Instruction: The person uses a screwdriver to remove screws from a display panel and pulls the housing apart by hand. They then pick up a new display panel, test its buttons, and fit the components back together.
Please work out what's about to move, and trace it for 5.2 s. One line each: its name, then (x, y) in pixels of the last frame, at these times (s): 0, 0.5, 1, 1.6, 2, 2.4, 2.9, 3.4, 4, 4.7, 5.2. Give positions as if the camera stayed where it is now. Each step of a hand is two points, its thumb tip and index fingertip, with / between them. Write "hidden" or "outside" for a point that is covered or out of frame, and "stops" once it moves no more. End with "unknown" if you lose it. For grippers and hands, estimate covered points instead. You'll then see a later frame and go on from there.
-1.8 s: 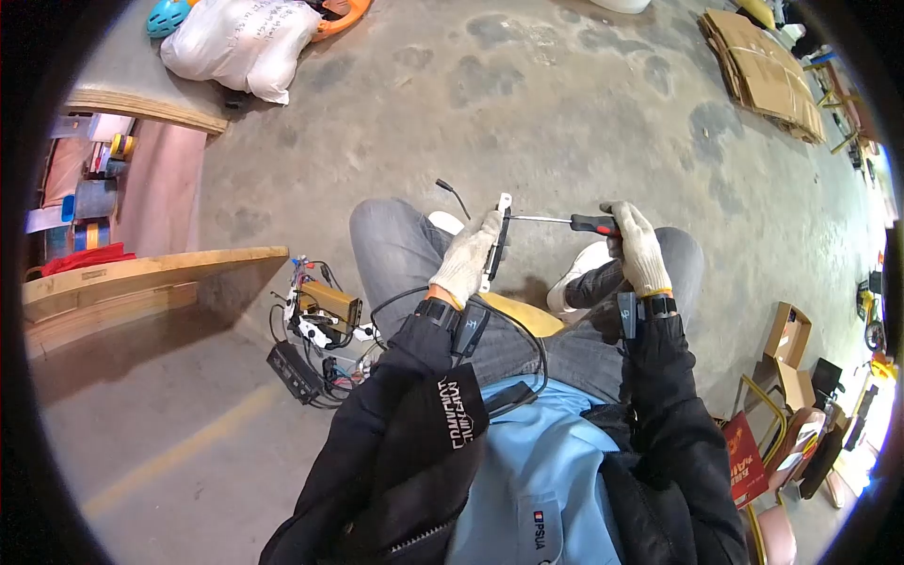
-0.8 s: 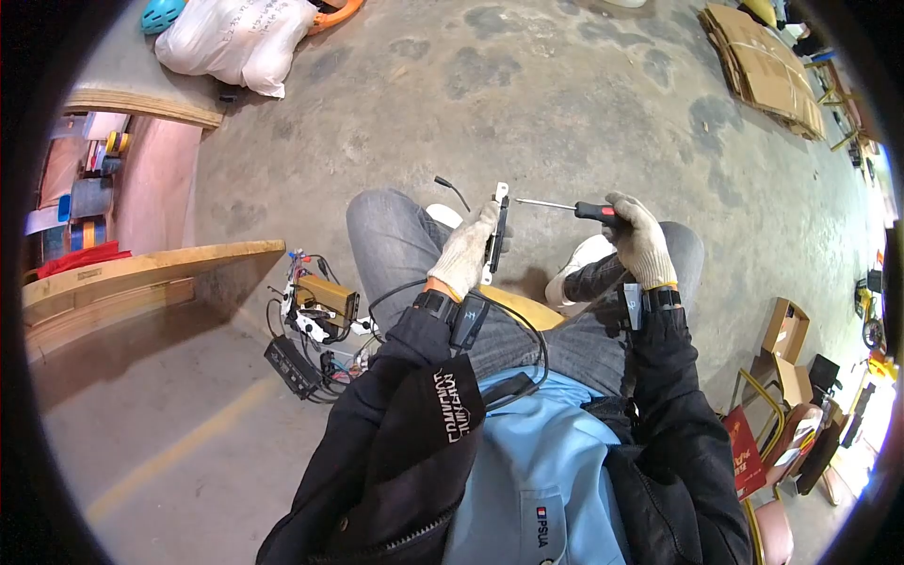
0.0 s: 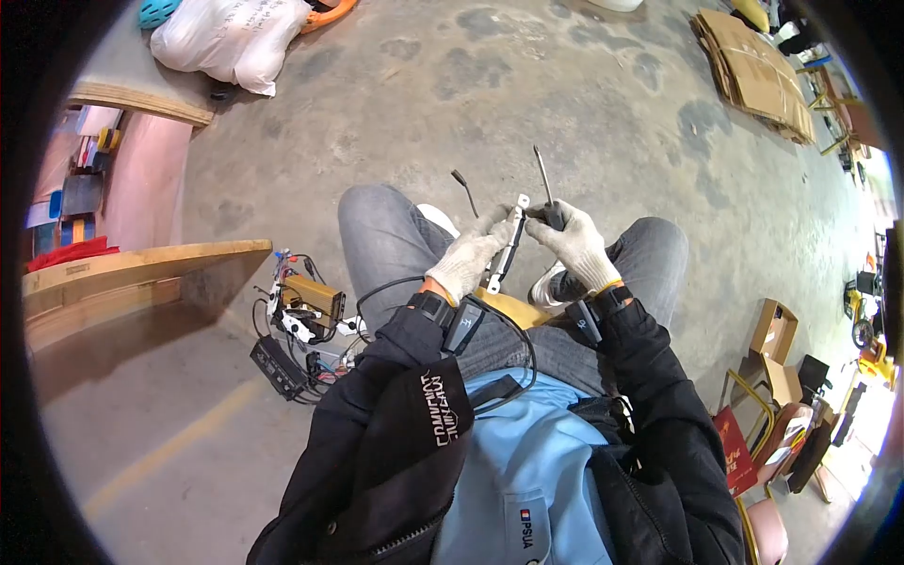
red and black screwdriver: (551, 206) (545, 212) (550, 212) (551, 208) (574, 196) (576, 185) (573, 180) (574, 173) (550, 209) (548, 223) (547, 226)
black display panel with white bracket and cable: (510, 243) (513, 250) (514, 251) (513, 249) (498, 233) (495, 232) (495, 234) (485, 223) (478, 221) stops
left hand: (511, 226)/(512, 214) (523, 229)/(519, 220) (521, 228)/(514, 223) (517, 234)/(517, 225) (494, 216)/(497, 209) (490, 214)/(498, 208) (490, 216)/(498, 211) (476, 203)/(492, 205) (465, 193)/(491, 216) (465, 193)/(480, 213) (467, 193)/(482, 209)
right hand: (527, 225)/(532, 215) (533, 230)/(540, 223) (531, 231)/(538, 227) (530, 225)/(534, 228) (554, 212)/(558, 217) (560, 198)/(562, 203) (555, 196)/(559, 198) (569, 181)/(566, 189) (591, 215)/(578, 205) (589, 218)/(574, 213) (586, 216)/(574, 225)

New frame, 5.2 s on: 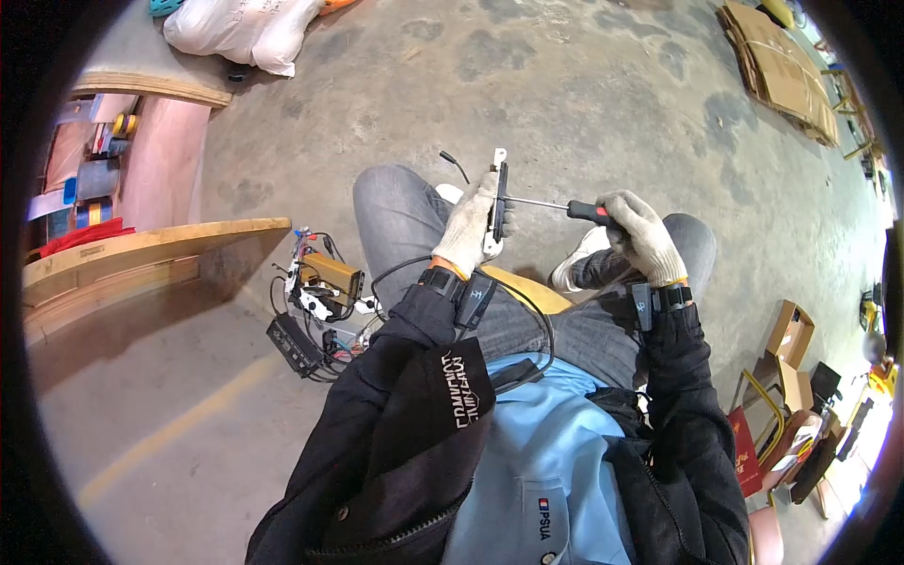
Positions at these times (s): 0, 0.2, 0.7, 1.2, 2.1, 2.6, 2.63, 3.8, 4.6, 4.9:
black display panel with white bracket and cable: (499, 201) (504, 205) (500, 203) (500, 201) (495, 182) stops
left hand: (490, 173)/(504, 189) (496, 177)/(509, 190) (491, 172)/(506, 188) (496, 173)/(505, 185) (494, 159)/(505, 167) stops
right hand: (610, 202)/(598, 210) (617, 194)/(608, 187) (616, 192)/(602, 186) (616, 199)/(604, 192) (599, 207)/(589, 235) (595, 214)/(581, 214) (597, 211)/(582, 215) (610, 194)/(598, 189) (604, 208)/(590, 209) (609, 202)/(599, 195)

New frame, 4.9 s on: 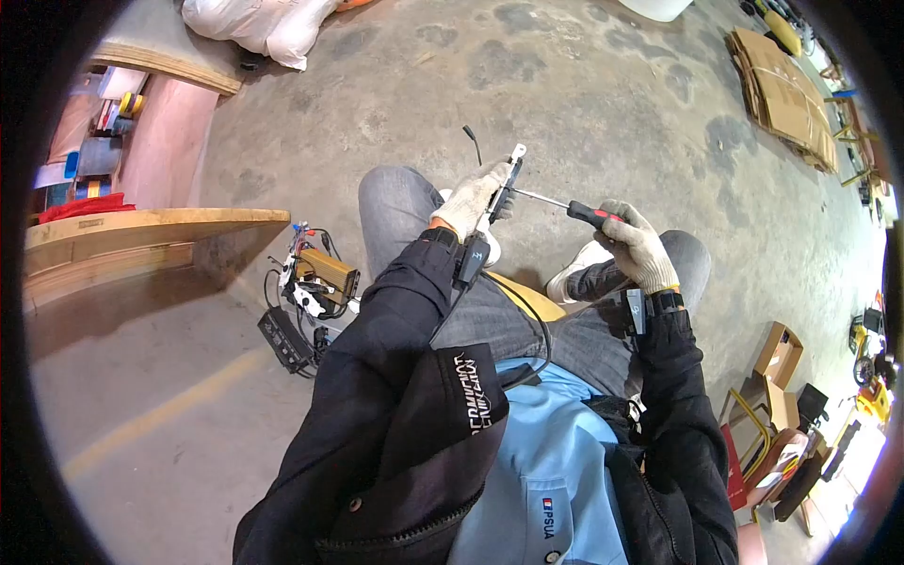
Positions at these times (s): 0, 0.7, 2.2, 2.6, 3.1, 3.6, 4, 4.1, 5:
red and black screwdriver: (572, 209) (570, 213) (571, 212) (577, 211) (596, 195) (601, 188) (593, 192) (587, 198) (565, 212)
black display panel with white bracket and cable: (503, 189) (504, 189) (500, 186) (499, 185) (519, 174) (520, 174) (503, 176) stops
left hand: (504, 166)/(511, 174) (507, 168)/(513, 171) (495, 159)/(513, 174) (491, 159)/(508, 174) (517, 150)/(529, 161) (518, 152)/(527, 159) (496, 154)/(512, 167) stops
right hand: (610, 214)/(600, 207) (606, 214)/(596, 215) (610, 215)/(600, 209) (614, 213)/(606, 209) (630, 208)/(621, 206) (633, 206)/(622, 206) (634, 200)/(619, 200) (631, 202)/(615, 202) (610, 213)/(592, 211)

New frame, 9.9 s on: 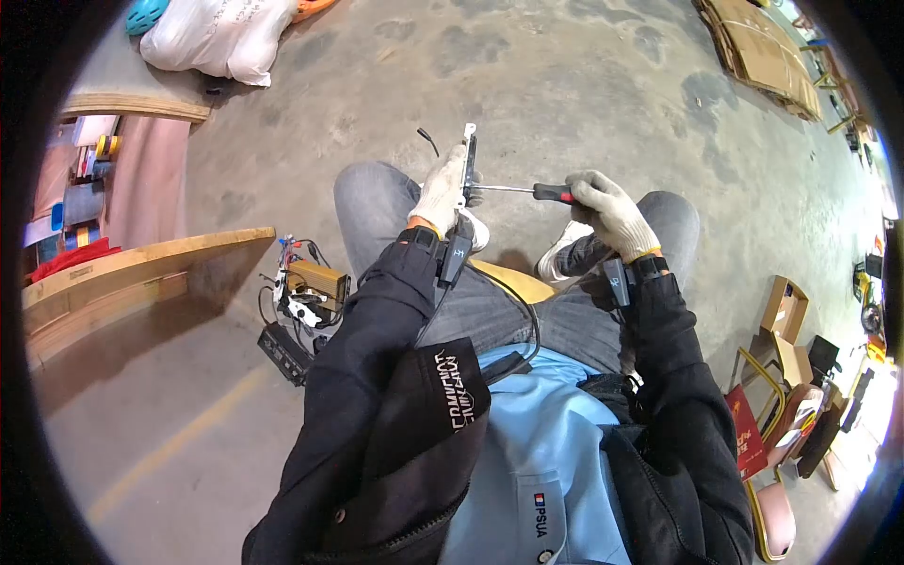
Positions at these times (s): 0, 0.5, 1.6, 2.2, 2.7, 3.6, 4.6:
red and black screwdriver: (537, 191) (540, 193) (550, 184) (551, 185) (569, 166) (608, 155) (614, 155)
right hand: (576, 179)/(565, 184) (580, 179)/(566, 187) (591, 178)/(577, 182) (591, 180)/(579, 183) (604, 175)/(595, 173) (613, 166)/(602, 172) (608, 161)/(602, 161)

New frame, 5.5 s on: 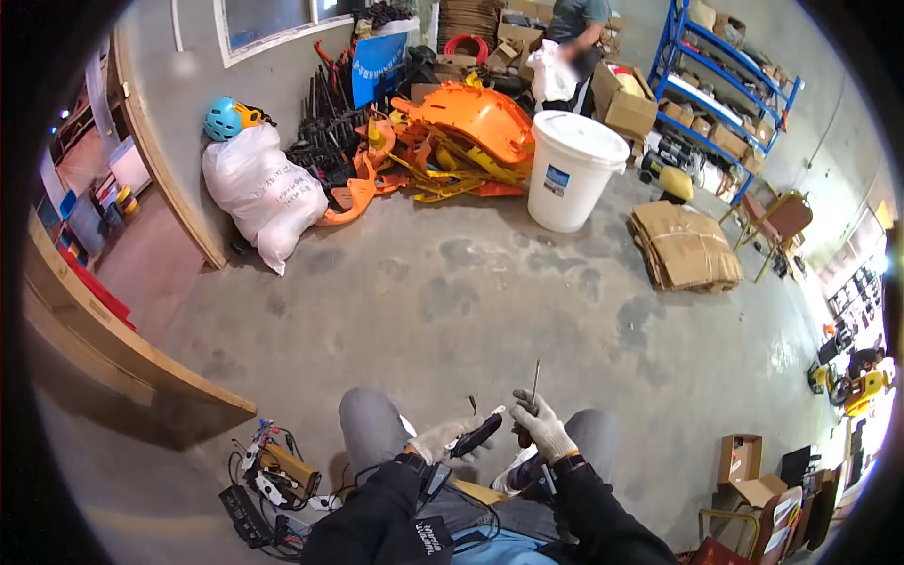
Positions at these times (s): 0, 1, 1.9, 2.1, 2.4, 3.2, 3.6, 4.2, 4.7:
red and black screwdriver: (531, 404) (528, 418) (506, 425) (502, 422) (549, 391) (509, 410) (508, 410) (496, 416) (499, 414)
black display panel with white bracket and cable: (476, 435) (490, 395) (470, 405) (480, 403) (483, 400) (478, 426) (470, 428) (466, 435) (467, 435)
left hand: (477, 417)/(492, 427) (469, 382)/(489, 381) (455, 398)/(470, 408) (467, 379)/(491, 383) (466, 373)/(495, 384) (468, 399)/(492, 410) (460, 403)/(483, 415) (462, 409)/(475, 422) (460, 411)/(475, 417)
right hand: (515, 409)/(516, 399) (514, 407)/(510, 412) (490, 422)/(478, 430) (488, 415)/(474, 418) (531, 393)/(541, 387) (496, 407)/(486, 415) (492, 405)/(493, 392) (479, 426)/(481, 405) (483, 427)/(486, 408)

